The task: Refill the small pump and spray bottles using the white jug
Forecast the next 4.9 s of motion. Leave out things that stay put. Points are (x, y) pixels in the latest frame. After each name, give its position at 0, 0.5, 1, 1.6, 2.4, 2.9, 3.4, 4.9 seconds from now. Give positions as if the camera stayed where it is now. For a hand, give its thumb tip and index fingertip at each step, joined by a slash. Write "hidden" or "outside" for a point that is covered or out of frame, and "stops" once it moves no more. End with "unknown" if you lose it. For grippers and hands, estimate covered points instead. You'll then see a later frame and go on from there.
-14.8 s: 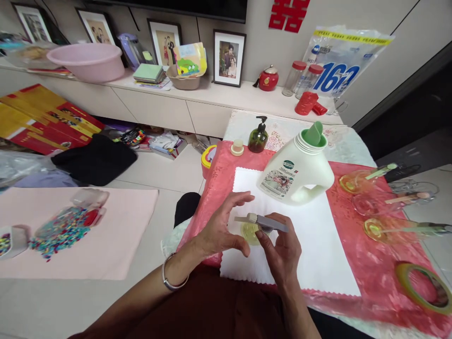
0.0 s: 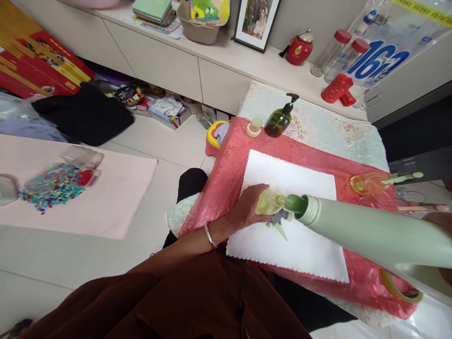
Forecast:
grey trigger spray head with tube: (278, 219) (278, 219) (278, 219) (278, 219) (293, 217) outside (314, 212) (282, 199)
white jug with green spout: hidden hidden (399, 174) (348, 172) stops

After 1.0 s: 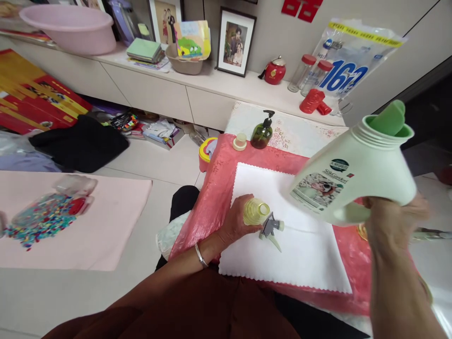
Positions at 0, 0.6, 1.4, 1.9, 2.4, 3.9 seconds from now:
grey trigger spray head with tube: (270, 227) (270, 227) (283, 225) (403, 238) (293, 218) (265, 209)
white jug with green spout: (353, 175) (322, 176) stops
left hand: (264, 231)/(251, 196) (264, 230)/(251, 195) (266, 230)/(253, 196) (266, 233)/(254, 197) (266, 234)/(255, 197) (263, 228)/(258, 203)
right hand: (371, 189)/(374, 193) (328, 193)/(332, 189) (293, 228)/(290, 220) (353, 222)/(371, 208) (279, 216)/(279, 201) (265, 213)/(269, 201)

